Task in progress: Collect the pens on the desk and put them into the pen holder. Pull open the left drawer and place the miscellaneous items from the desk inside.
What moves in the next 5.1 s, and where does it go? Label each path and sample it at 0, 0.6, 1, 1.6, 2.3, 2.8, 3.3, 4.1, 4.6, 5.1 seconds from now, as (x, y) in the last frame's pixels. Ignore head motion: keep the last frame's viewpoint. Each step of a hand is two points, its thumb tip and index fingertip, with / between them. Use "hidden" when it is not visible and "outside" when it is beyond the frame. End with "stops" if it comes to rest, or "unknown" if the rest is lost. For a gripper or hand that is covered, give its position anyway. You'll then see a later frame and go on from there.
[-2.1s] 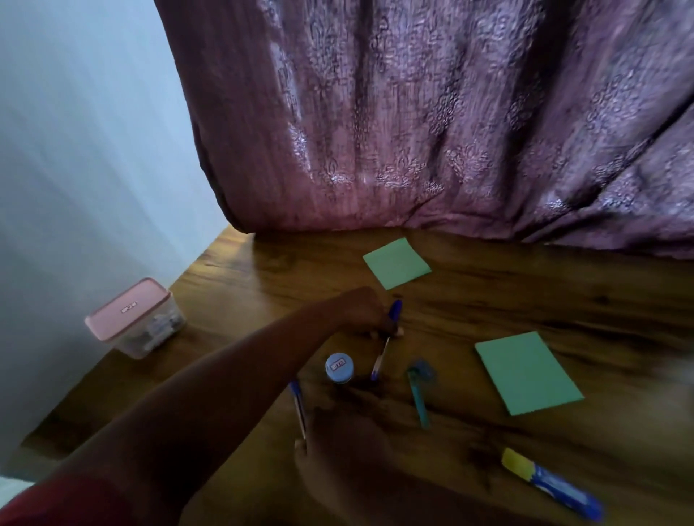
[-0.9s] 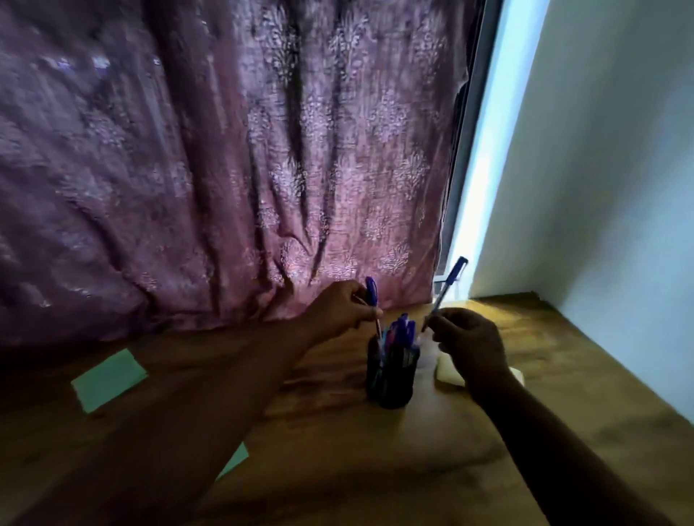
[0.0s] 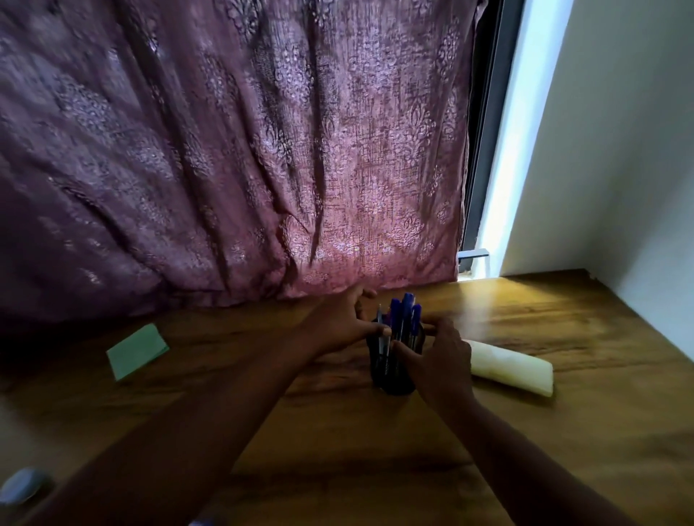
left hand: (389, 330)/(377, 294) (341, 373)/(334, 358) (119, 513)/(127, 503) outside outside outside outside unknown
right hand: (392, 340)/(422, 321) (364, 357)/(394, 326) (180, 495)/(201, 445) outside outside outside outside unknown

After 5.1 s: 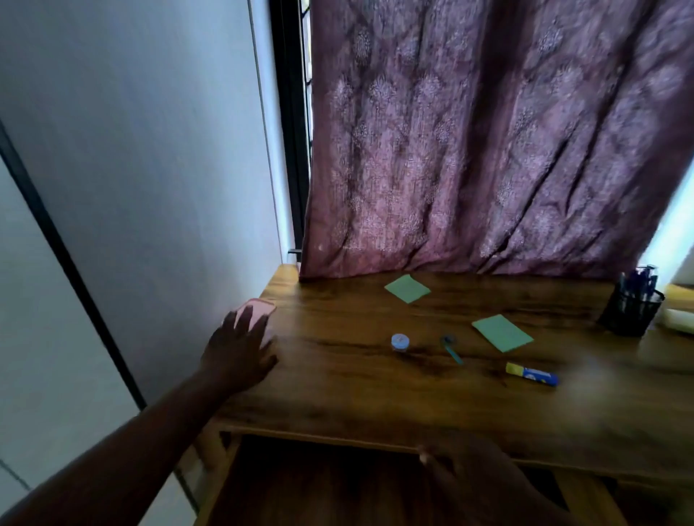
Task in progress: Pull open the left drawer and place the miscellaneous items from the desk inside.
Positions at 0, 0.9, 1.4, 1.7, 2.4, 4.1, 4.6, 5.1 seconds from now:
clear box with pink lid: (255, 316) (271, 377) outside outside hidden outside stops
small round blue jar: (400, 343) (394, 372) outside outside hidden hidden hidden hidden
blue glue stick with yellow cap: (532, 374) (532, 374) (532, 374) (532, 374) (532, 374) outside hidden hidden
left hand: (278, 351)/(263, 321) (272, 400)/(271, 358) outside outside (415, 408)/(419, 376) unknown
right hand: (420, 475)/(412, 460) (391, 378)/(391, 368) outside/(296, 509) outside (479, 429)/(476, 414) outside unknown

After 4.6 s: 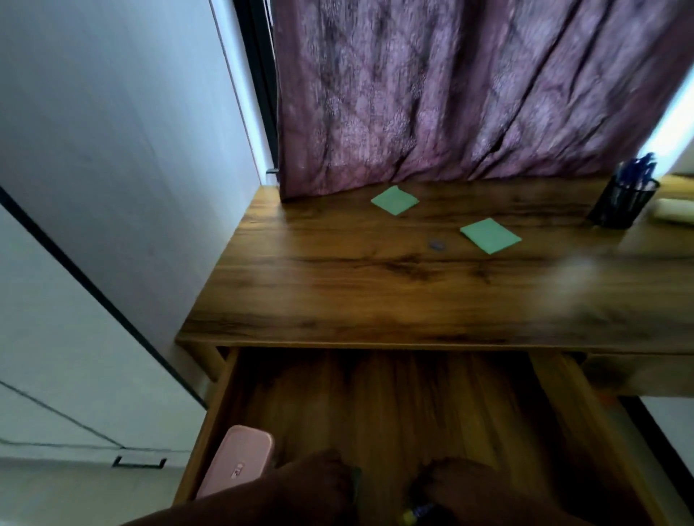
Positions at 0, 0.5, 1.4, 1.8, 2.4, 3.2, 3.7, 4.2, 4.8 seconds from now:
small gray clip: (437, 245) (437, 245) (431, 297) (427, 326) hidden hidden hidden hidden hidden
green sticky note pad: (490, 235) (490, 235) (512, 255) (502, 314) (438, 428) (434, 426) (436, 433) (430, 426) (430, 426)

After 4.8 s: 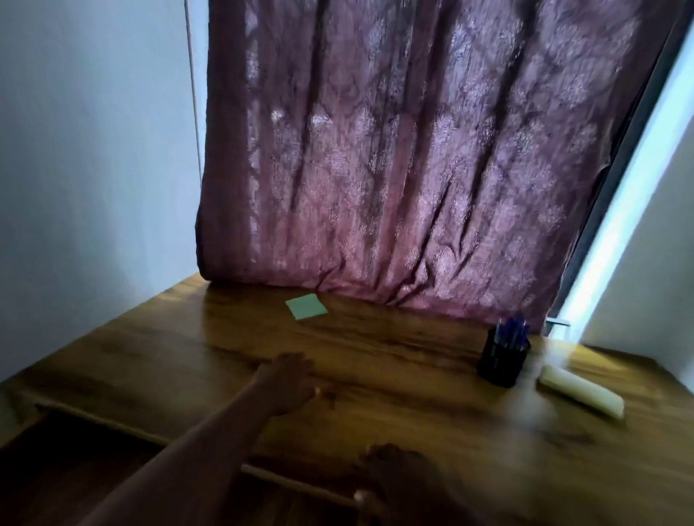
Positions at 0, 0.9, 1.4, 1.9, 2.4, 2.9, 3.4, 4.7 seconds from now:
green sticky note pad: (307, 307) (322, 317) (372, 408) (543, 403) (556, 416) (555, 503) outside (178, 497)
pale yellow sponge duster: (581, 392) (581, 392) (581, 392) (581, 392) (580, 382) (532, 411) (404, 460) outside
left hand: (321, 385)/(312, 355) (347, 329)/(324, 317) (415, 433)/(375, 415) (589, 426)/(549, 406) (611, 461)/(563, 408) outside/(556, 511) outside (154, 522)/(186, 486)
right hand: (350, 486)/(351, 443) (337, 395)/(338, 363) (437, 462)/(420, 431) (578, 417)/(572, 411) (590, 404)/(583, 369) (544, 435)/(531, 392) (413, 491)/(409, 437) outside

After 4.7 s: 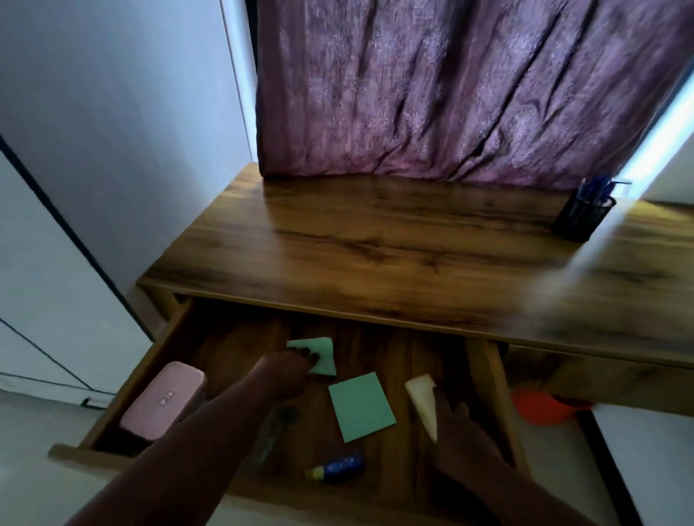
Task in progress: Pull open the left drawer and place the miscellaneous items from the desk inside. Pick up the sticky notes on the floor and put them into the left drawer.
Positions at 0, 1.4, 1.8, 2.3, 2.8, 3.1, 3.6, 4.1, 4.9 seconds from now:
wooden drawer: (314, 407) (312, 392) (323, 369) (333, 346) (340, 338) (334, 328) (290, 324) (290, 324) hidden
green sticky note pad: (313, 356) (300, 328) hidden hidden hidden hidden hidden hidden hidden
pale yellow sponge duster: (426, 405) (407, 347) (407, 347) hidden hidden hidden hidden hidden hidden
left hand: (305, 373)/(317, 348) (270, 428)/(276, 348) (282, 384)/(286, 314) (302, 337)/(299, 295) (305, 323)/(299, 287) (307, 304)/(300, 288) (355, 343)/(359, 302) outside unknown
right hand: (430, 439)/(436, 381) (331, 427)/(355, 373) (332, 393)/(354, 334) (350, 346)/(363, 302) (355, 334)/(365, 300) (362, 321)/(365, 296) (367, 353)/(384, 328) outside unknown

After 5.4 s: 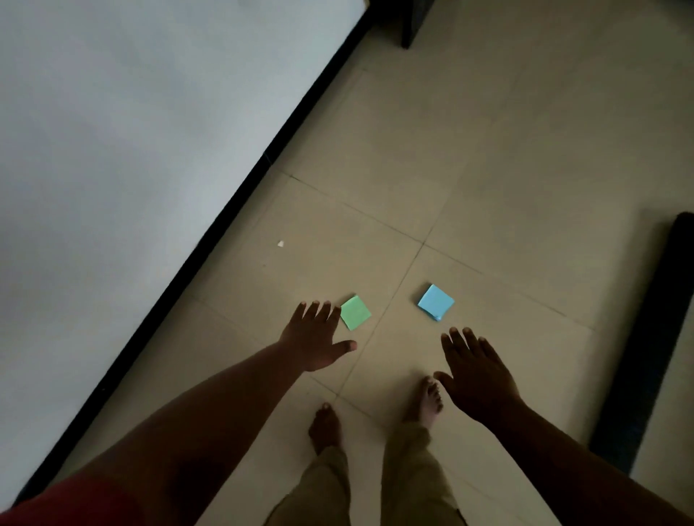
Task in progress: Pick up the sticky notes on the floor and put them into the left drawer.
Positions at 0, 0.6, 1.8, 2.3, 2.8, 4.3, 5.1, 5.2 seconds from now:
green sticky note pad: (355, 312) (355, 312) (358, 312) (360, 316) (352, 337) outside hidden hidden
blue sticky note pad: (436, 302) (436, 302) (434, 303) (427, 309) (413, 329) outside hidden hidden
left hand: (354, 341)/(336, 301) (374, 314)/(356, 289) (354, 322)/(347, 296) (353, 323)/(352, 314) (337, 339)/(337, 316) outside unknown
right hand: (437, 360)/(457, 360) (464, 330)/(471, 307) (427, 313)/(445, 291) (429, 313)/(428, 308) (413, 326)/(414, 328) outside unknown

